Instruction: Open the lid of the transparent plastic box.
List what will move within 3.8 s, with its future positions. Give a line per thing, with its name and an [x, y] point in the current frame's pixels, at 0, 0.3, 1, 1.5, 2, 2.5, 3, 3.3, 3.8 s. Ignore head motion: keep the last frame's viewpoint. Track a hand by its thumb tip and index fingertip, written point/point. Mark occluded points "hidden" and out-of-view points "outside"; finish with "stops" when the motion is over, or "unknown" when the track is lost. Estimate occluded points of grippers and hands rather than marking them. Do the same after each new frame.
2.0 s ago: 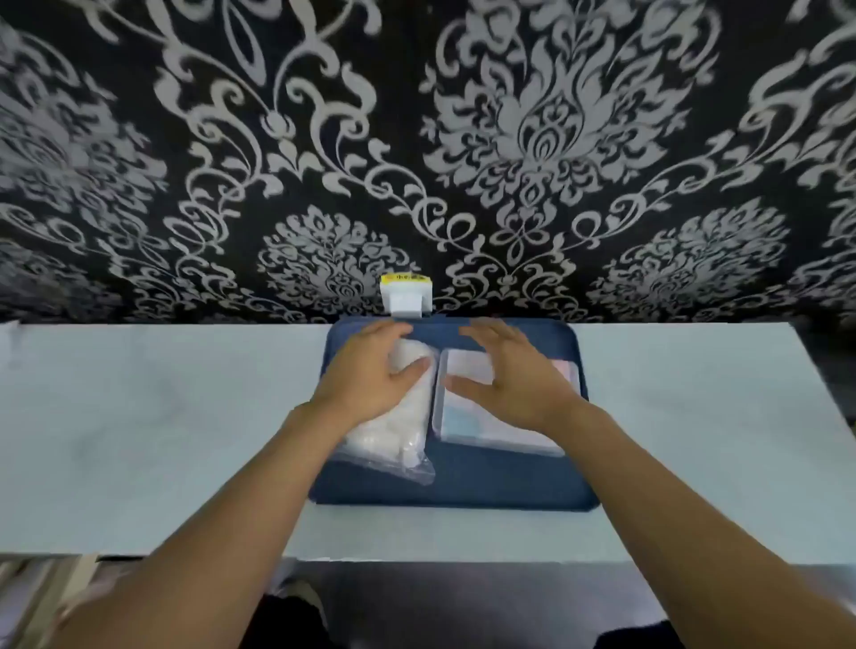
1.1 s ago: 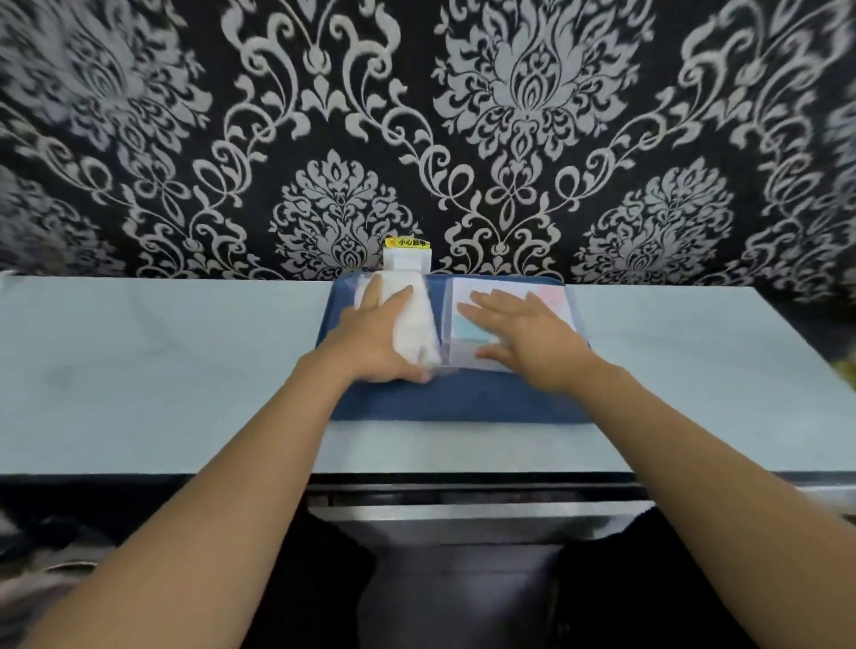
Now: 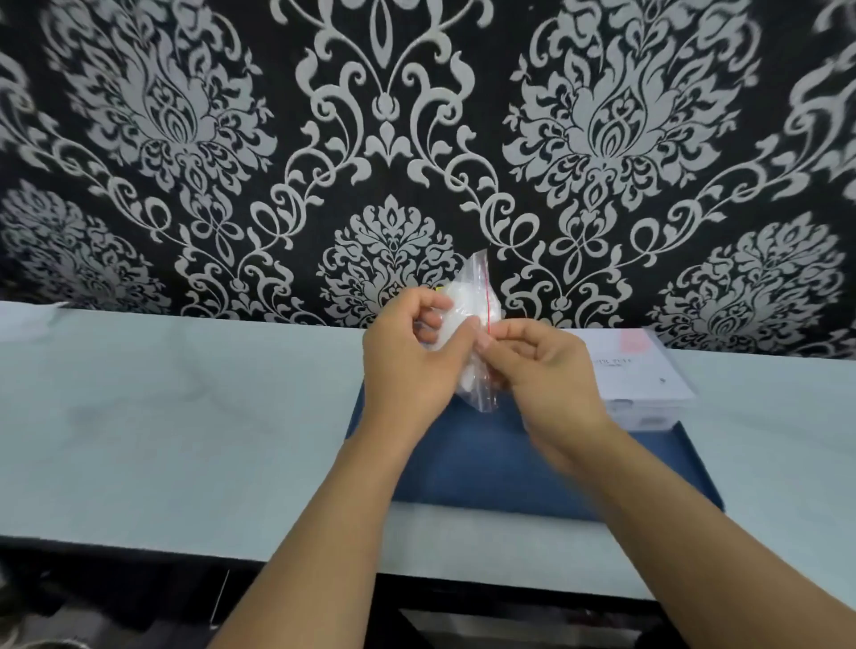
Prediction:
clear zip bag of white tissues: [464, 328] [489, 334] [481, 338] [493, 337] [487, 335] [474, 357] [438, 375] stops
transparent plastic box with hinged lid: [609, 377] [609, 377] [609, 377] [609, 377] [609, 377] [609, 377] [609, 377] [601, 386] [605, 408]
left hand: [469, 318]/[446, 302] [491, 341]/[489, 332] [488, 343]/[502, 349] [487, 338]/[497, 351] [469, 321]/[448, 313] [451, 380]/[465, 338] [562, 410]/[525, 323] [570, 395]/[529, 350] [557, 397]/[527, 361]
right hand: [479, 338]/[480, 343] [498, 345]/[489, 351] [489, 371]/[499, 349] [518, 352]/[510, 362] [545, 345]/[535, 348] [483, 412]/[497, 418] [606, 422]/[579, 349] [602, 415]/[578, 364] [619, 396]/[600, 365]

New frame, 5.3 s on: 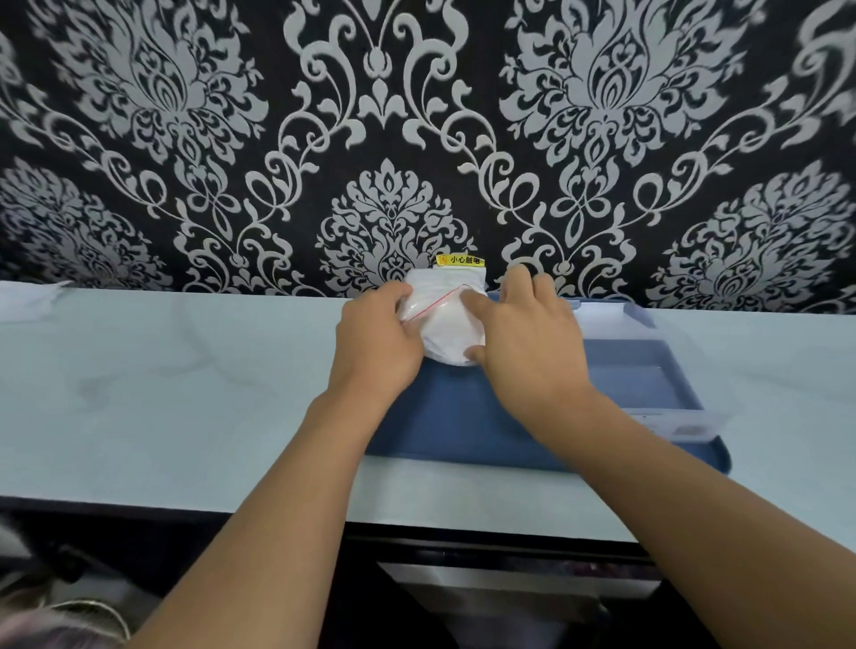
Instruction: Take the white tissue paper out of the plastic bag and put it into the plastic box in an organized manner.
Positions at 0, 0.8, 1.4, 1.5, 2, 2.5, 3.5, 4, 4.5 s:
thick stack of white tissue squares: [449, 337] [454, 350] [453, 355] [453, 354] [445, 373] [571, 268] [579, 297] stops
left hand: [405, 318]/[414, 287] [403, 320]/[412, 305] [427, 332]/[414, 314] [423, 326]/[412, 311] [409, 326]/[396, 309] [516, 252]/[501, 240] [505, 281]/[540, 280] [522, 283]/[553, 281] [522, 279]/[556, 279]
right hand: [471, 345]/[473, 300] [457, 365]/[456, 323] [460, 370]/[455, 323] [456, 370]/[458, 324] [447, 392]/[438, 359] [582, 261]/[540, 255] [611, 293]/[575, 280] [598, 293]/[567, 279] [606, 302]/[572, 278]

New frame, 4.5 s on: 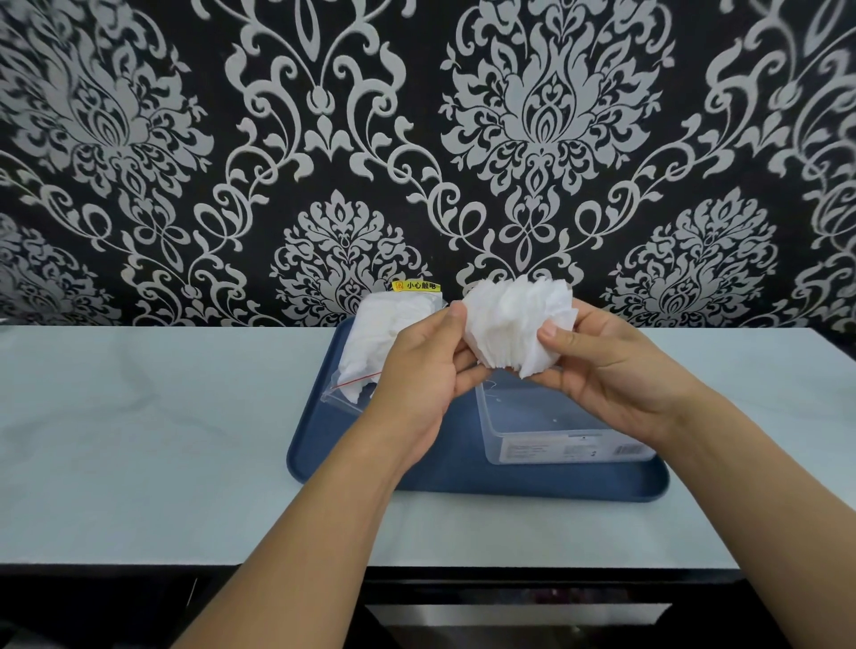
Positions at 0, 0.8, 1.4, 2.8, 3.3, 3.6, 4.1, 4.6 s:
thick stack of white tissue squares: [516, 325] [523, 355] [525, 360] [525, 353] [514, 344] [514, 344] [519, 357] [518, 352]
left hand: [459, 308]/[493, 307] [471, 322]/[502, 327] [490, 333]/[510, 339] [495, 326]/[511, 329] [496, 318]/[513, 325] [493, 317]/[512, 324] [504, 328]/[511, 329] [541, 347]/[529, 328]
right hand: [539, 328]/[509, 305] [540, 364]/[528, 330] [534, 362]/[521, 299] [540, 348]/[548, 294] [523, 353]/[556, 307] [523, 352]/[541, 326] [538, 350]/[547, 351] [526, 340]/[531, 319]

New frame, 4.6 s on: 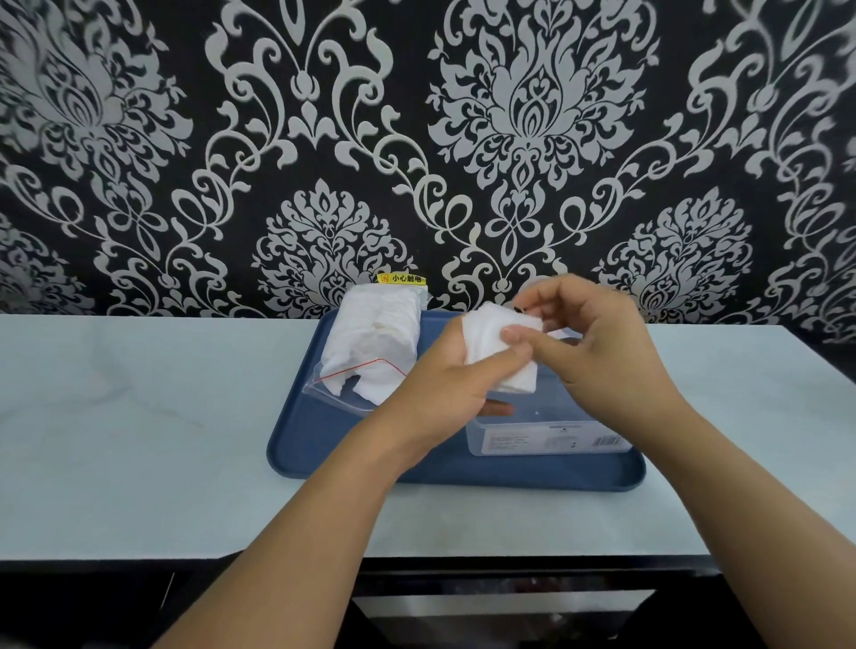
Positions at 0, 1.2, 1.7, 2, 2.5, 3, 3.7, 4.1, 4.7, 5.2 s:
thick stack of white tissue squares: [502, 344] [470, 327] [474, 321] [464, 322] [479, 343] [526, 347] [566, 362] [572, 381] [581, 390] [584, 380]
left hand: [524, 339]/[512, 321] [456, 321]/[464, 278] [463, 285]/[486, 294] [506, 299]/[495, 293] [440, 298]/[497, 324] [492, 288]/[537, 319] [531, 389]/[522, 384] [512, 403]/[524, 385] [538, 404]/[556, 392] [347, 358]/[340, 279]
right hand: [509, 332]/[515, 311] [468, 347]/[477, 297] [460, 347]/[481, 267] [462, 305]/[477, 262] [453, 374]/[478, 274] [497, 360]/[516, 286] [546, 349]/[587, 342] [536, 369]/[597, 327] [546, 325]/[560, 363] [390, 412]/[389, 425]

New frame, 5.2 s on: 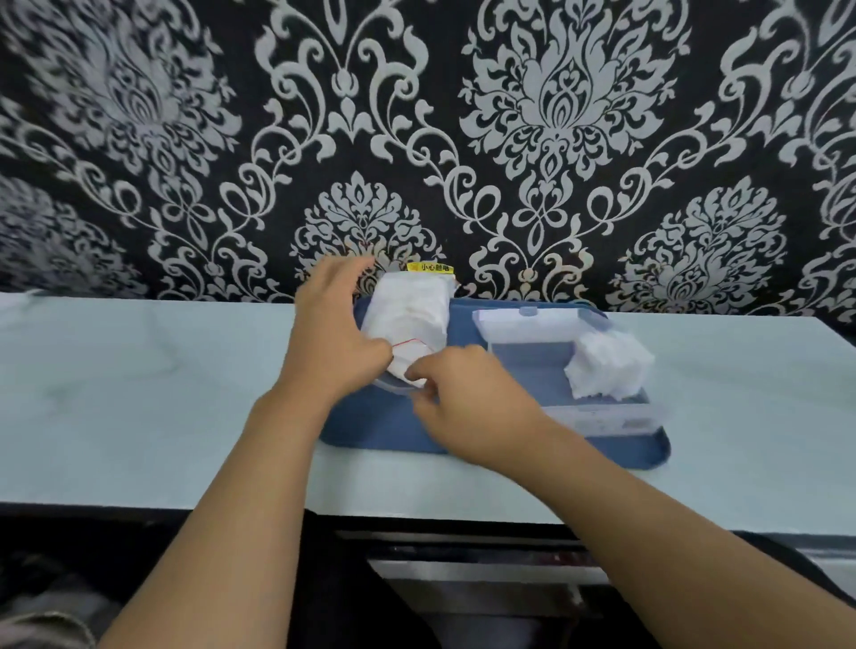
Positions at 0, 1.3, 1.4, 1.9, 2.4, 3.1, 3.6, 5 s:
clear zip bag of white tissues: [404, 325] [412, 325] [414, 323] [419, 319] [420, 318] [419, 321] [409, 320] [393, 319]
small bunch of white tissue squares: [409, 361] [410, 359] [413, 356] [411, 356] [413, 354] [412, 374] [398, 374] [521, 286]
left hand: [382, 336]/[376, 263] [393, 360]/[385, 312] [386, 357]/[385, 313] [395, 346]/[396, 323] [396, 352]/[401, 340] [401, 343]/[393, 334] [357, 341]/[369, 327] [468, 304]/[479, 309]
right hand: [422, 386]/[420, 399] [432, 349]/[433, 356] [435, 345]/[430, 352] [412, 360]/[404, 354] [420, 368]/[419, 337] [406, 388]/[408, 363] [386, 379]/[382, 369] [565, 264]/[546, 271]

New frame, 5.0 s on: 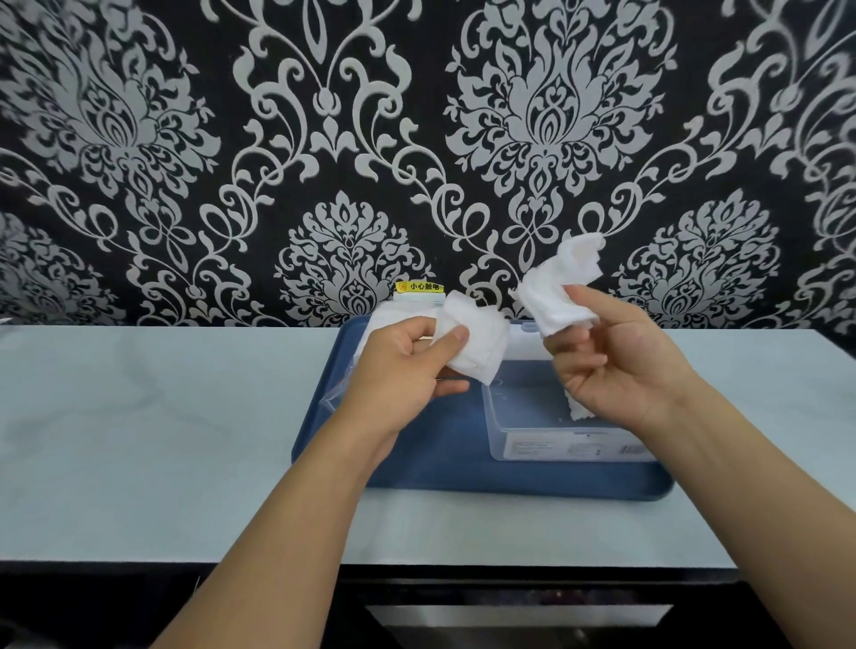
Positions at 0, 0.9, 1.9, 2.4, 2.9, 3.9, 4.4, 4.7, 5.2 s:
small bunch of white tissue squares: [515, 310] [500, 321] [497, 328] [493, 336] [501, 338] [513, 330] [508, 339] [511, 337] [500, 325]
left hand: [460, 330]/[472, 336] [453, 332]/[473, 326] [481, 326]/[488, 320] [493, 355]/[500, 315] [503, 340]/[518, 334] [479, 352]/[482, 318] [487, 323]/[514, 341] [488, 313]/[510, 345] [488, 311]/[499, 335]
right hand: [560, 288]/[541, 294] [514, 304]/[506, 299] [503, 328]/[493, 315] [494, 334]/[482, 349] [499, 307]/[491, 301] [543, 302]/[527, 300] [515, 318]/[507, 329] [519, 312]/[512, 333] [515, 304]/[534, 325]

